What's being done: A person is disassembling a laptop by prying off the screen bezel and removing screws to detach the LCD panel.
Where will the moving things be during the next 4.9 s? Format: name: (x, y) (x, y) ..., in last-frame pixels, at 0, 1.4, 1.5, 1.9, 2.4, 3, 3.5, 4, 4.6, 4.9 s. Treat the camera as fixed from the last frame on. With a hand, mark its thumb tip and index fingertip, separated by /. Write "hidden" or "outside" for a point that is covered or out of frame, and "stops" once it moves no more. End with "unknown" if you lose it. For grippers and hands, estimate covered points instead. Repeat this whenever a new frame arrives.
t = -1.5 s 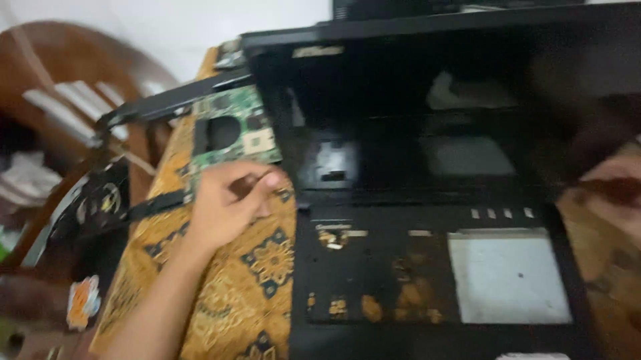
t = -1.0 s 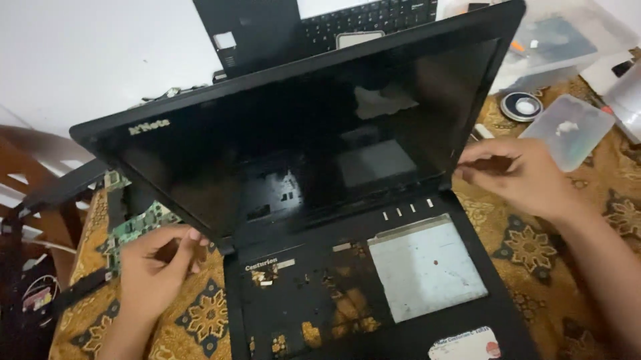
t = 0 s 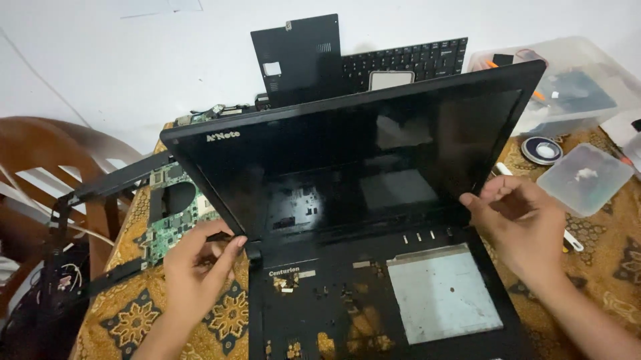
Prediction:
white toothbrush: (568, 236) (568, 236) (568, 236) (509, 180) (510, 176) (271, 263) (380, 241) (347, 251) (369, 244) (383, 247)
left hand: (239, 244)/(235, 232) (331, 283)/(344, 269) (332, 285)/(343, 273) (333, 286)/(341, 277) (284, 282)/(279, 280) (255, 296)/(236, 276) (257, 296)/(251, 267) (259, 296)/(253, 269) (259, 296)/(232, 291) (257, 287)/(226, 284)
right hand: (467, 198)/(483, 199) (500, 209)/(495, 191) (501, 203)/(497, 189) (530, 185)/(527, 179) (496, 205)/(468, 183) (306, 275)/(270, 262) (430, 256)/(388, 239) (388, 269)/(344, 253) (399, 275)/(365, 248) (414, 285)/(375, 249)

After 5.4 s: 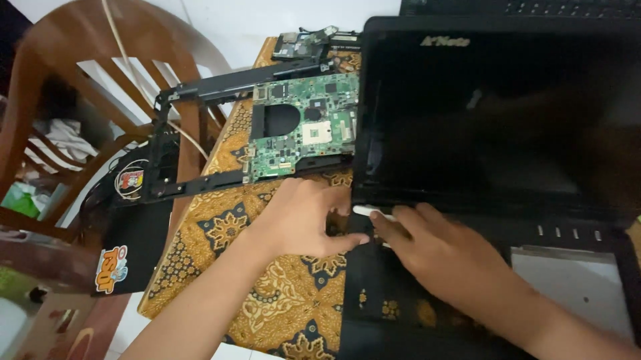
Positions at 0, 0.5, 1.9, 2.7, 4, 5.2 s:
white toothbrush: (389, 218) (596, 248) (636, 284) outside stops
left hand: (362, 239)/(339, 216) (370, 227)/(345, 211) (354, 229)/(339, 214) (362, 229)/(340, 225) (362, 240)/(333, 222) (373, 245)/(354, 232)
right hand: (413, 243)/(379, 216) (557, 258)/(596, 259) (591, 282)/(614, 229) outside outside outside

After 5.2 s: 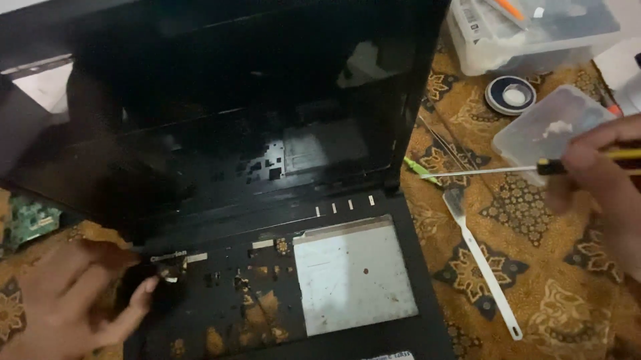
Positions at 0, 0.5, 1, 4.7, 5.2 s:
yellow and black screwdriver: (546, 167) (556, 240) (423, 208) hidden hidden
left hand: (156, 280)/(134, 272) (340, 311)/(343, 230) (319, 295)/(303, 219) (126, 236)/(118, 243) (130, 233)/(127, 233)
right hand: (567, 144)/(568, 159) (541, 147)/(553, 201) (396, 225)/(405, 188) unknown

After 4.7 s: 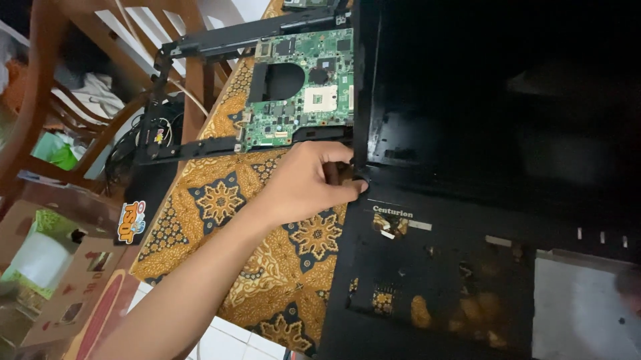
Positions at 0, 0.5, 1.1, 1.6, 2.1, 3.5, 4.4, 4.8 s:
black laptop with stickered lid: (501, 202) (504, 202) (499, 197) (498, 193) (486, 195) (476, 194) (505, 197) (496, 199)
yellow and black screwdriver: hidden hidden outside outside outside (410, 262) (447, 281) outside
left hand: (358, 182)/(349, 186) (369, 182)/(359, 180) (387, 186)/(382, 176) (377, 191)/(352, 185) (353, 191)/(323, 204) (344, 198)/(315, 177) (353, 197)/(320, 180) (390, 200)/(354, 193)

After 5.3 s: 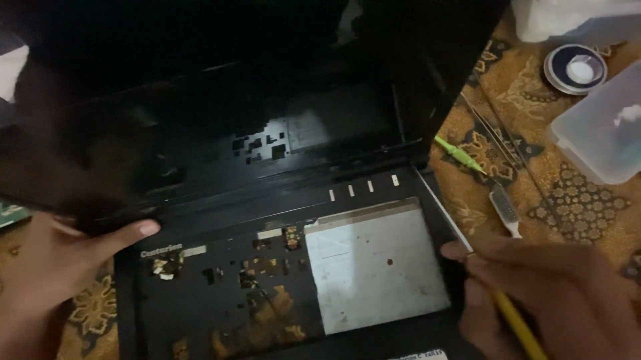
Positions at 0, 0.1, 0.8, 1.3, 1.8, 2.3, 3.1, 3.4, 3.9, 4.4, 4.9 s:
black laptop with stickered lid: (280, 185) (279, 184) (277, 172) (260, 166) (254, 165) (244, 175) (267, 198) (293, 258) (307, 299) (318, 292) (309, 291)
yellow and black screwdriver: (476, 260) (467, 261) (474, 222) (474, 205) (489, 199) (486, 97) (483, 138) (512, 115) (493, 156) (486, 177) (466, 210)
left hand: (156, 223)/(128, 192) (155, 223)/(124, 201) (160, 227)/(76, 246) (159, 229)/(130, 221) (154, 226)/(133, 204) (135, 229)/(136, 161) (125, 237)/(145, 210) (129, 252)/(123, 220) (125, 245)/(127, 236) (103, 276)/(131, 240) (102, 287)/(140, 243)
right hand: (469, 273)/(475, 265) (461, 279)/(462, 260) (465, 237)/(470, 195) (472, 230)/(465, 188) (494, 217)/(487, 176) (428, 108)/(466, 108) (408, 169)/(409, 132) (470, 139)/(491, 136) (447, 171)/(494, 179) (458, 185)/(483, 204) (455, 195)/(426, 180)

